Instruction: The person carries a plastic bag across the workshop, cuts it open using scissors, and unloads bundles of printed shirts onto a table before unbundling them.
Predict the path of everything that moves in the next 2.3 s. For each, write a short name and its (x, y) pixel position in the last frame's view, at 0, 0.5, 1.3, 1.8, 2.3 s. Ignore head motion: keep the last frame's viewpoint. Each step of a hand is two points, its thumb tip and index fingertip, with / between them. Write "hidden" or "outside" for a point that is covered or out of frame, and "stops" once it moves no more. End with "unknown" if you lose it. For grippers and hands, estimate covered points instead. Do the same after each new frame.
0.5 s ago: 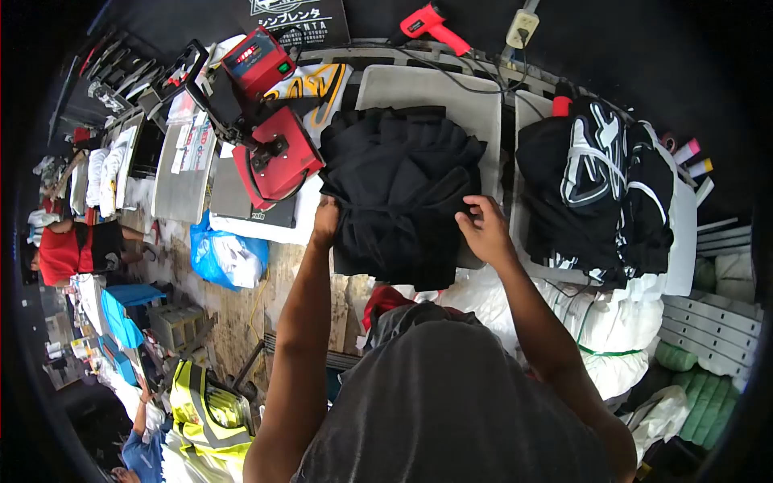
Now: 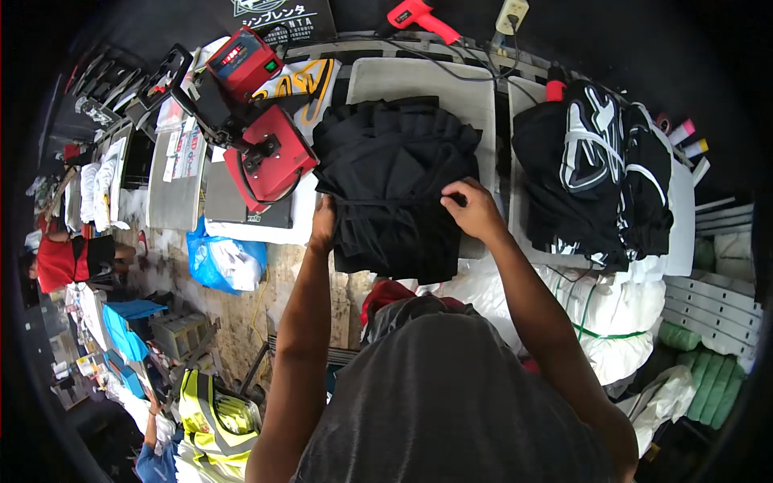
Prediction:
tied bundle of black printed shirts: (397, 190) (458, 184) (441, 179) (433, 182) (425, 185)
left hand: (325, 187)/(343, 187) (408, 182)/(404, 166) (369, 210)/(369, 201) (389, 195)/(388, 187) (381, 197)/(365, 186)
right hand: (446, 199)/(446, 187) (501, 192)/(487, 189) (505, 259)/(505, 259) (432, 179)/(435, 177) (426, 158)/(443, 176)

